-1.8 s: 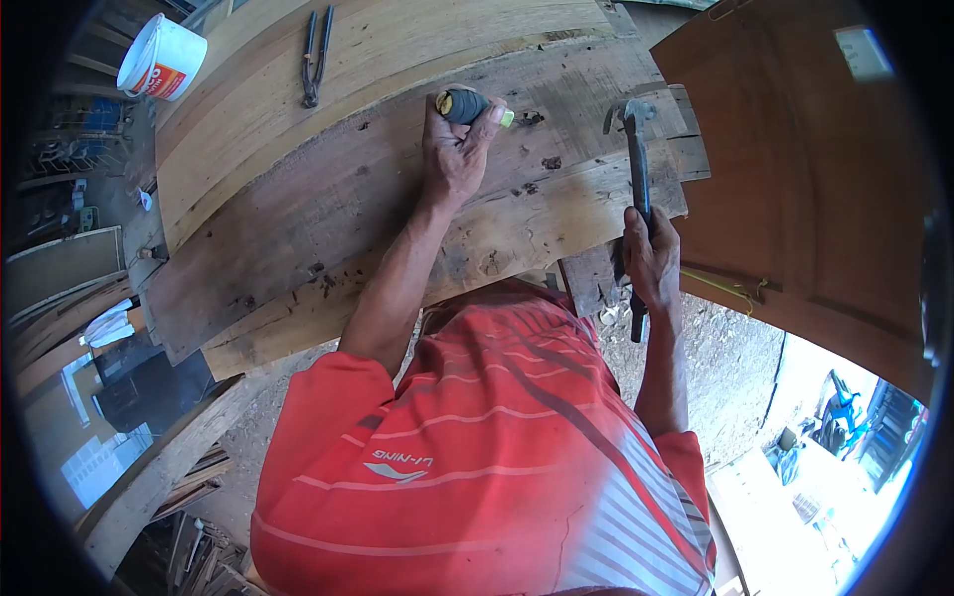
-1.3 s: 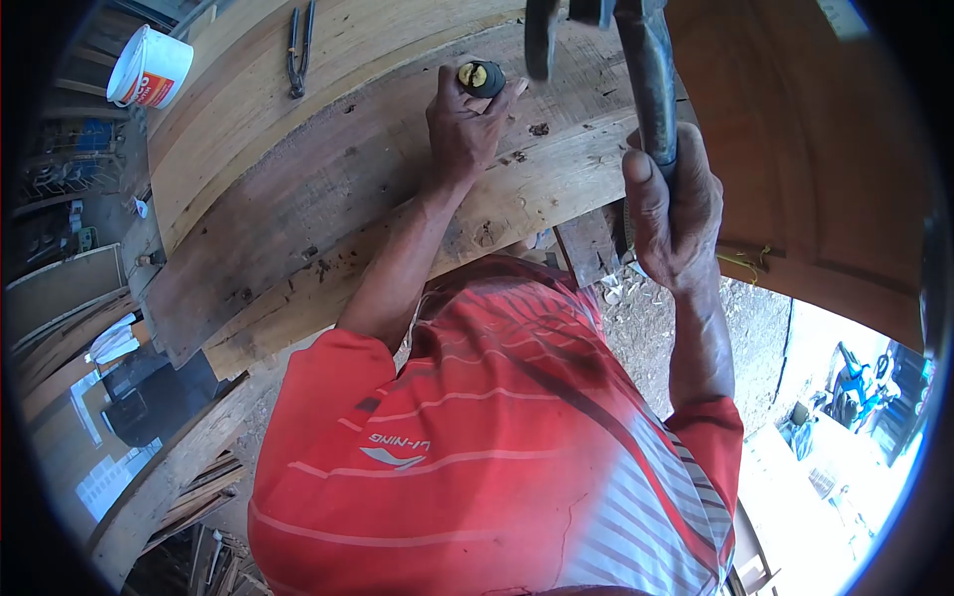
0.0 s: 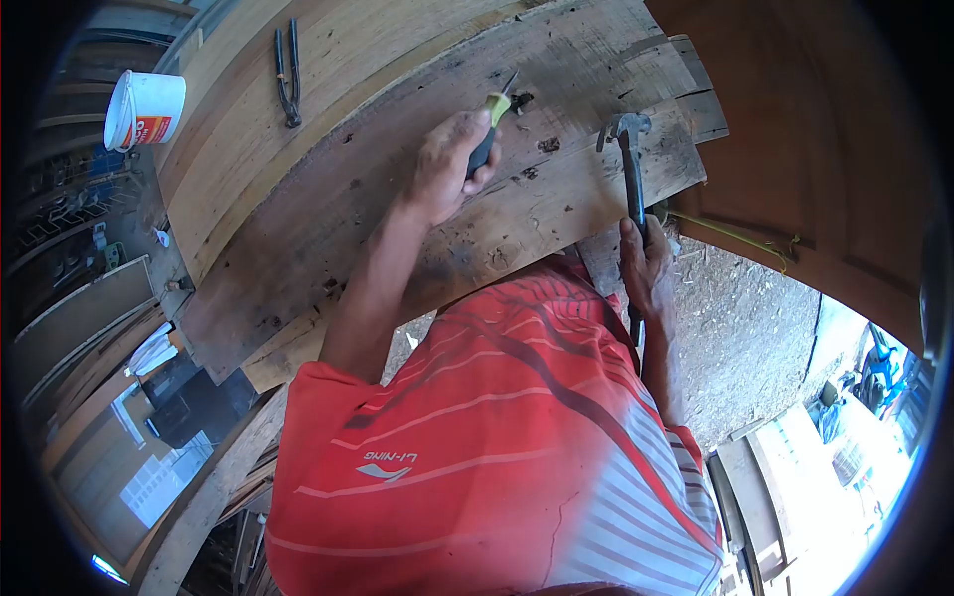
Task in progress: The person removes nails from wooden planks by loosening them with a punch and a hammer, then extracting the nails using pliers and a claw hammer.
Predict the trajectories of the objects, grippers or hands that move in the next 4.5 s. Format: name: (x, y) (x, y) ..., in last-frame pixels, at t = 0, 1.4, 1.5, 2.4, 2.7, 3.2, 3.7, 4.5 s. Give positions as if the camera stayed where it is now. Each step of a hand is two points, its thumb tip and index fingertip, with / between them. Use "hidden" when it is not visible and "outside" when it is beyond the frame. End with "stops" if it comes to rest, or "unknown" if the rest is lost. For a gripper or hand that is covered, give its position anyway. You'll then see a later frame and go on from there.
screwdriver punch with black and yellow handle: (490, 122) (524, 145) (506, 117) (619, 154) (611, 131) (607, 116) (602, 94) (610, 111)
claw hammer with black handle: (635, 206) (632, 209) (632, 208) (652, 219) (659, 211) (689, 194) (688, 169) (664, 191)
left hand: (482, 116)/(493, 137) (529, 159)/(519, 125) (515, 138)/(497, 106) (618, 169)/(636, 141) (620, 148)/(625, 107) (626, 138)/(617, 93) (616, 105)/(601, 72) (612, 122)/(614, 98)
right hand: (626, 221)/(628, 236) (620, 221)/(626, 231) (621, 221)/(625, 231) (637, 230)/(635, 242) (646, 225)/(646, 245) (677, 206)/(670, 219) (672, 185)/(660, 197) (654, 201)/(647, 224)

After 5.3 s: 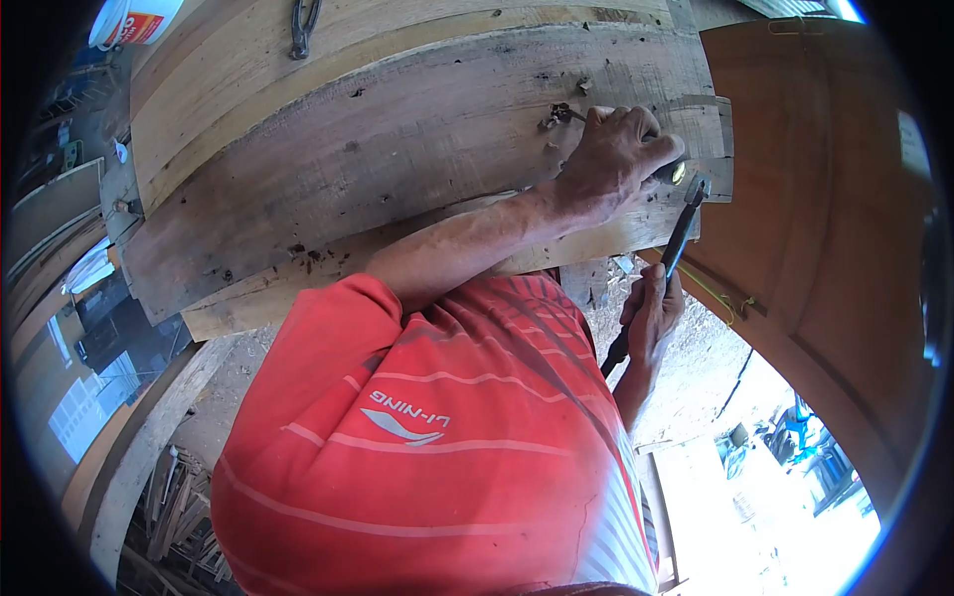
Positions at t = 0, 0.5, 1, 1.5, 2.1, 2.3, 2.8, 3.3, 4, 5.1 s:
screwdriver punch with black and yellow handle: (653, 161) (649, 155) (646, 162) (645, 156) (647, 168) (656, 195) (470, 80) (356, 60) (350, 60) (565, 188)
claw hammer with black handle: (669, 259) (661, 251) (694, 281) (668, 255) (670, 258) (669, 260) (654, 249) (608, 192) (706, 156) (640, 234)
left hand: (651, 182)/(674, 154) (645, 171)/(668, 147) (646, 173)/(669, 154) (634, 161)/(657, 147) (629, 182)/(656, 162) (647, 203)/(672, 182) (479, 86)/(473, 59) (377, 61)/(363, 21) (368, 51)/(345, 19) (567, 204)/(607, 172)
right hand: (663, 264)/(644, 280) (645, 259)/(640, 269) (680, 279)/(657, 283) (661, 255)/(642, 267) (662, 261)/(642, 273) (661, 262)/(643, 274) (631, 258)/(627, 261) (601, 220)/(614, 179) (686, 196)/(722, 116) (629, 249)/(635, 227)

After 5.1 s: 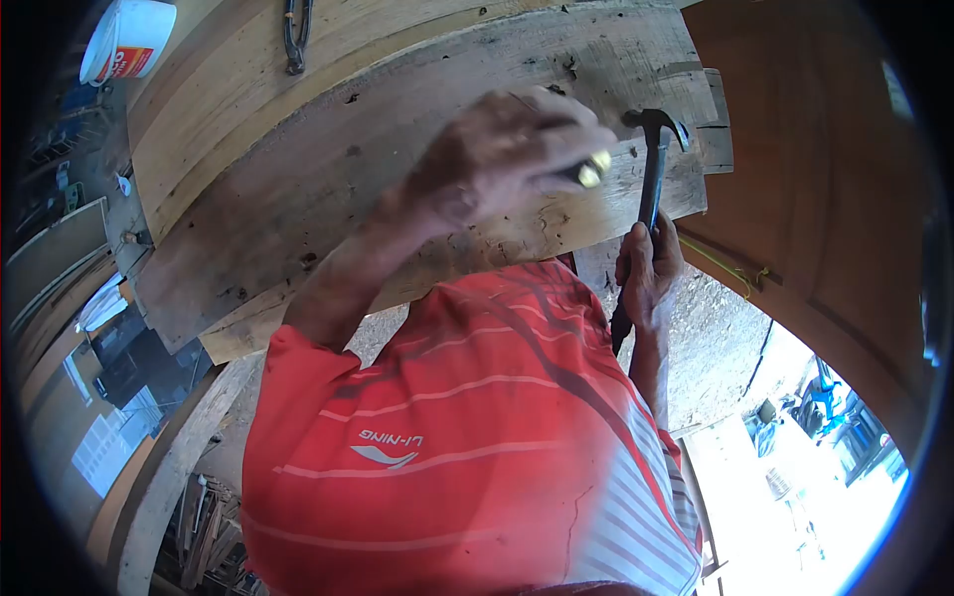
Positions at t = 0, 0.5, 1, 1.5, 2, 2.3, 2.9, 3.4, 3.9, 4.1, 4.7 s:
screwdriver punch with black and yellow handle: (569, 162) (607, 172) (606, 163) (607, 169) (593, 150) (526, 90) (378, 19) (361, 10) stops
claw hammer with black handle: (648, 209) (667, 242) (622, 251) (617, 264) (612, 256) (635, 263) (650, 204) (635, 207) (618, 198) stops
weathered grey-brown wooden plank: (395, 145) (395, 145) (395, 145) (395, 145) (395, 145) (395, 145) (395, 145) (395, 145) (395, 145) (406, 127) (524, 52)
left hand: (574, 181)/(608, 143) (606, 194)/(635, 166) (622, 193)/(636, 161) (612, 186)/(631, 167) (600, 179)/(625, 165) (534, 102)/(551, 75) (405, 19)/outside (492, 222)/(503, 121) (464, 200)/(459, 104) (460, 199)/(457, 107) (364, 34)/outside
right hand: (640, 224)/(643, 203) (655, 262)/(662, 239) (594, 260)/(604, 261) (587, 254)/(596, 249) (589, 255)/(591, 264) (616, 263)/(615, 267) (642, 204)/(653, 193) (647, 190)/(664, 185) (715, 101)/(730, 97) (698, 72)/(703, 71) (870, 118)/(829, 106)

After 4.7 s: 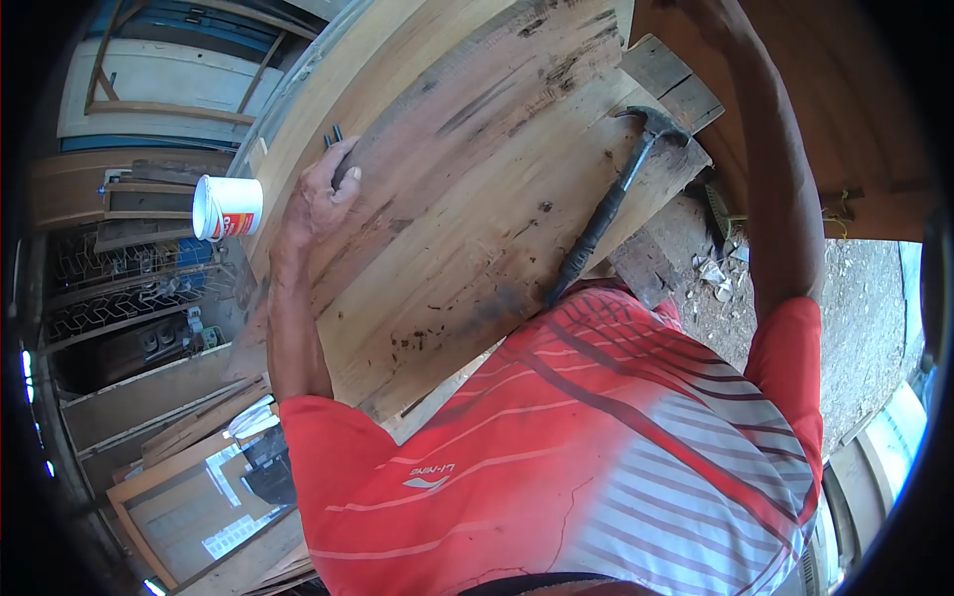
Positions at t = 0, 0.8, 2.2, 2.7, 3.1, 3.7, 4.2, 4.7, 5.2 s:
long black pincer pliers: (332, 139) (332, 139) (333, 195) (341, 251) (447, 145) (459, 164) (432, 185) (412, 200) (414, 158)
weathered grey-brown wooden plank: (425, 142) (422, 152) (449, 252) stops
left hand: (353, 175)/(353, 142) (365, 190)/(368, 141) (317, 183)/(319, 183) (294, 231)/(309, 204) (444, 148)/(455, 139) (467, 180)/(468, 170) (473, 185)/(466, 167) (495, 174)/(493, 158) (493, 176)/(491, 164)
right hand: outside (592, 48)/(593, 56) (594, 190)/(604, 189) (429, 209)/(433, 184) (484, 103)/(491, 97) (491, 142)/(491, 132) (418, 204)/(409, 198) (371, 229)/(416, 220) (369, 165)/(421, 183)

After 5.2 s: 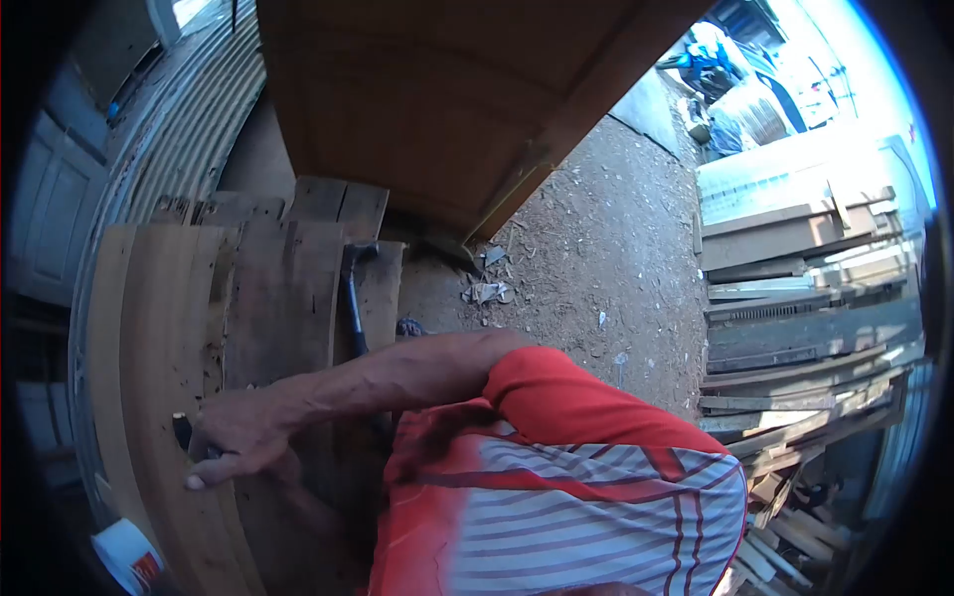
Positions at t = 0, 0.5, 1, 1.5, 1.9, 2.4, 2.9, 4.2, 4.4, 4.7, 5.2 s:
long black pincer pliers: (216, 456) (212, 394) (242, 413) (264, 409) (267, 409) (288, 406) (290, 442) (261, 409) (256, 381) (263, 389) (265, 434)
left hand: (270, 405)/(261, 396) (253, 406)/(241, 391) (258, 409)/(249, 404) (275, 409)/(268, 404) (278, 409)/(267, 404) (295, 412)/(283, 403) (294, 411)/(266, 413) (266, 415)/(243, 412) (277, 397)/(268, 396) (290, 402)/(275, 390) (281, 415)/(257, 410)
right hand: (198, 482)/(234, 461) (122, 428)/(172, 429) (204, 446)/(202, 448) (256, 436)/(238, 439) (250, 408)/(239, 418) (319, 483)/(291, 480) (303, 456)/(299, 447) (233, 381)/(230, 428) (250, 401)/(238, 417) (284, 436)/(273, 436) (221, 435)/(253, 441)

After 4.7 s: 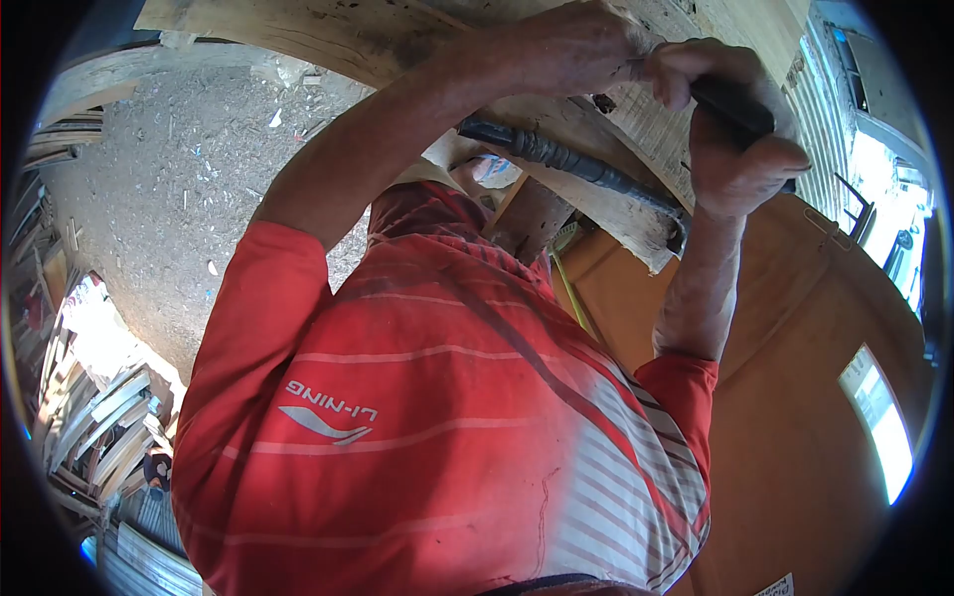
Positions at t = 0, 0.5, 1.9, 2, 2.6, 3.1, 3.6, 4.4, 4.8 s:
long black pincer pliers: (713, 92) (705, 62) (759, 130) (754, 142) (672, 169) (651, 166) outside (590, 28) (590, 28)
small rusty nail: hidden hidden (656, 85) (653, 90) (569, 36) outside hidden hidden hidden
left hand: (642, 83)/(665, 76) (634, 56)/(646, 25) (641, 92)/(654, 61) (639, 103)/(644, 78) (550, 36)/(562, 29) outside (365, 20)/(357, 46) (507, 57)/(602, 18) (524, 65)/(641, 58)
right hand: (763, 162)/(675, 56) (842, 110)/(695, 29) (877, 229)/(848, 161) (866, 251)/(843, 182) (753, 302)/(755, 208) (724, 328)/(736, 219) (683, 49)/outside (638, 174)/(649, 203) (634, 180)/(677, 203)

